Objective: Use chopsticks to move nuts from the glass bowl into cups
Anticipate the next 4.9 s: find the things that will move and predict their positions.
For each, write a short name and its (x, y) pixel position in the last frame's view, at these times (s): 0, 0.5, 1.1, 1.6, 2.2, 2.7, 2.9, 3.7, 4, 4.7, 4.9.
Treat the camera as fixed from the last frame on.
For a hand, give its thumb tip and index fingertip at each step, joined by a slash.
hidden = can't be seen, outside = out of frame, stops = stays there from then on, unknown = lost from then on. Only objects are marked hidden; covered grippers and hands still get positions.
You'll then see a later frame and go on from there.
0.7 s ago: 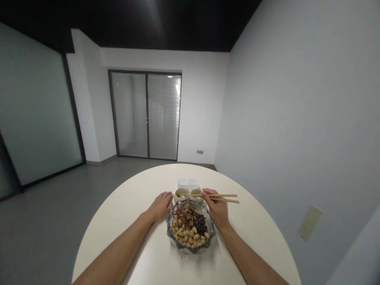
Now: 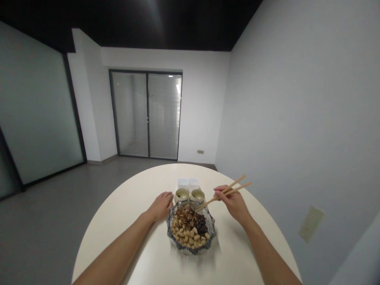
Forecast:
pair of wooden chopsticks: (222, 195) (221, 196) (220, 196) (220, 197) (222, 197) (219, 193) (208, 197) (218, 197) (221, 202) (220, 206) (220, 205)
left hand: (172, 203)/(175, 197) (172, 203)/(175, 197) (172, 203)/(175, 196) (172, 203)/(175, 196) (174, 199)/(169, 210) (177, 209)/(170, 215) (176, 209)/(171, 215) (175, 210)/(173, 215) (178, 206)/(175, 215) stops
right hand: (216, 191)/(214, 192) (214, 194)/(212, 194) (213, 195)/(211, 195) (212, 196)/(211, 195) (215, 194)/(215, 195) (211, 189)/(209, 190) (202, 194)/(201, 195) (214, 191)/(212, 195) (218, 194)/(216, 198) (216, 199)/(214, 202) (217, 197)/(216, 201)

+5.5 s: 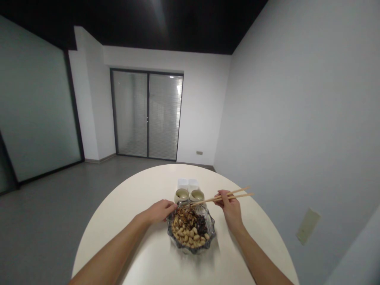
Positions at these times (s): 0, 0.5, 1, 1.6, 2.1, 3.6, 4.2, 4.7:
pair of wooden chopsticks: (220, 198) (212, 189) (216, 190) (215, 204) (218, 201) (221, 200) (218, 204) (222, 197)
right hand: (221, 190)/(218, 193) (211, 182)/(210, 184) (213, 186)/(211, 188) (211, 197)/(211, 201) (215, 194)/(213, 196) (218, 193)/(216, 196) (215, 196)/(214, 199) (218, 190)/(217, 190)

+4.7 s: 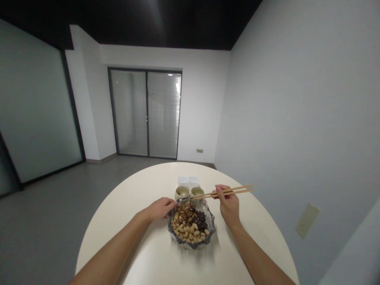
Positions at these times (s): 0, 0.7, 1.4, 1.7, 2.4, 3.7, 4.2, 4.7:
pair of wooden chopsticks: (220, 193) (220, 192) (222, 203) (220, 202) stops
right hand: (217, 187)/(215, 187) (213, 188)/(211, 190) (218, 191)/(218, 203) (214, 193)/(215, 203) (218, 190)/(218, 200) (212, 195)/(214, 201) (217, 191)/(217, 195) (214, 194)/(215, 199)

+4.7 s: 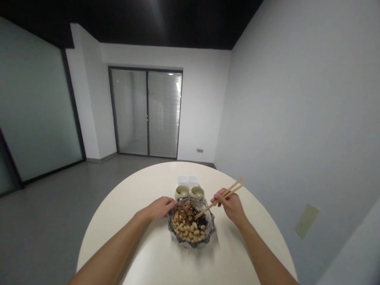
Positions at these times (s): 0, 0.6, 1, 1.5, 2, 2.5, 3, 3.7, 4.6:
pair of wooden chopsticks: (220, 199) (222, 195) (214, 192) (209, 195) (211, 197) (217, 196) (223, 197) (220, 198) (215, 193)
right hand: (214, 193)/(215, 199) (217, 188)/(216, 193) (208, 187)/(206, 189) (201, 193)/(202, 194) (205, 197)/(204, 196) (209, 195)/(208, 195) (217, 194)/(216, 194) (215, 197)/(215, 197) (208, 190)/(207, 190)

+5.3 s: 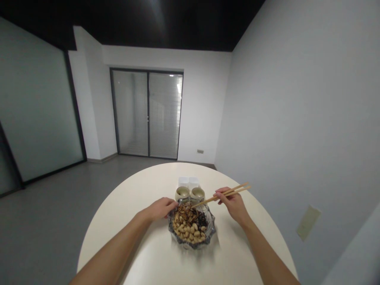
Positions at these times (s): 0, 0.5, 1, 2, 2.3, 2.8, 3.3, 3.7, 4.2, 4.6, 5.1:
pair of wooden chopsticks: (221, 196) (222, 197) (221, 198) (212, 196) (212, 196) (225, 196) (222, 198) (221, 198) (218, 199) (220, 199) (221, 193)
right hand: (216, 193)/(215, 193) (217, 194)/(218, 194) (214, 196)/(215, 196) (205, 194)/(205, 194) (206, 194)/(205, 194) (222, 190)/(221, 191) (217, 195)/(217, 198) (216, 195)/(216, 196) (214, 196)/(215, 198) (214, 196)/(215, 198) (215, 189)/(215, 190)

